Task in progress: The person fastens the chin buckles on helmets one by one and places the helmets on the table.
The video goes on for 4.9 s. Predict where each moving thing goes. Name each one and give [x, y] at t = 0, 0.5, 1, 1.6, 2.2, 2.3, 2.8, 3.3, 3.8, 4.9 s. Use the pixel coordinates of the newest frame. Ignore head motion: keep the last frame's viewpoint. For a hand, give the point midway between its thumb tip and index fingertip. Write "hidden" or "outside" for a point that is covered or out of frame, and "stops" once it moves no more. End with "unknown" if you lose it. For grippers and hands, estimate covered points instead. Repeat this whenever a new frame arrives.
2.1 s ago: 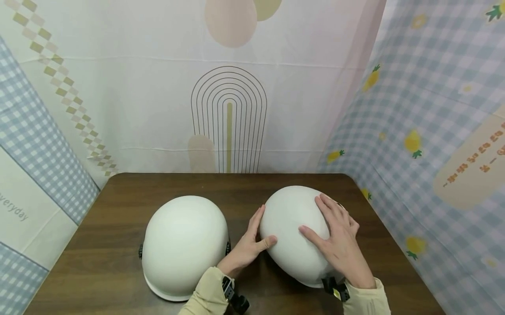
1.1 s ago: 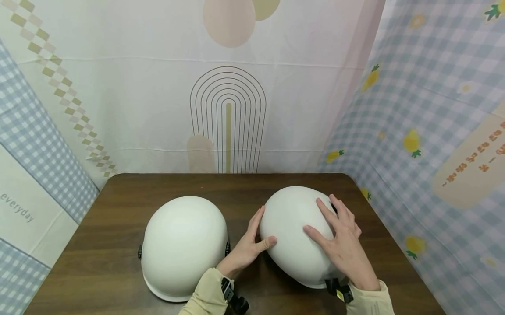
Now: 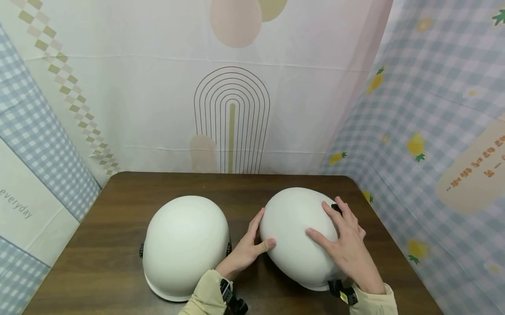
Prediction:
left hand: [270, 222] [270, 224] [270, 224] [268, 224] [269, 231] [268, 232] [268, 231] [268, 231] [268, 232] [269, 223]

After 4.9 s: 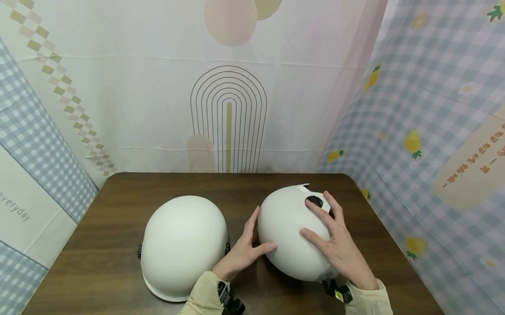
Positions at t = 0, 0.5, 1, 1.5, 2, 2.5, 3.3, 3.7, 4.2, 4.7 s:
white helmet with chin strap: [299, 234] [299, 234] [299, 234] [298, 234] [294, 231] [293, 231] [291, 235] [291, 237] [288, 236] [285, 236]
left hand: [267, 222] [274, 220] [283, 216] [291, 212] [287, 214] [291, 212] [305, 214] [306, 214] [302, 212] [295, 211]

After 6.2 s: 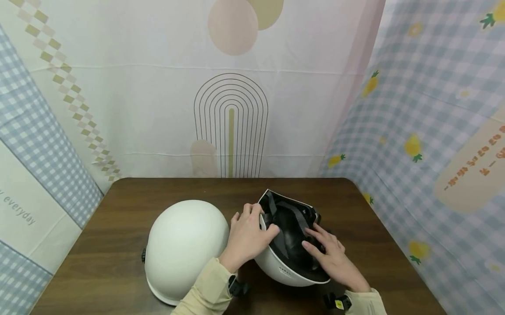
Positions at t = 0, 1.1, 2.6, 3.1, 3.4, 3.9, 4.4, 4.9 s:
white helmet with chin strap: [289, 240] [294, 246] stops
left hand: [271, 221] [269, 229] [269, 235] [270, 236] [277, 235] [283, 227] [284, 222] [287, 227]
right hand: [306, 235] [328, 219] [336, 235] unknown

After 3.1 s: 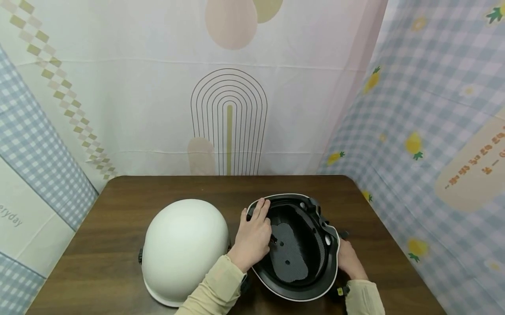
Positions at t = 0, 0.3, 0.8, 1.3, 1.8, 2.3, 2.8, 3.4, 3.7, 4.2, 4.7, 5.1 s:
left hand: [269, 236] [277, 235] [284, 227] [284, 222] [287, 227] [285, 224] [290, 224] [293, 227] [295, 230] [295, 238] [296, 242] [297, 242]

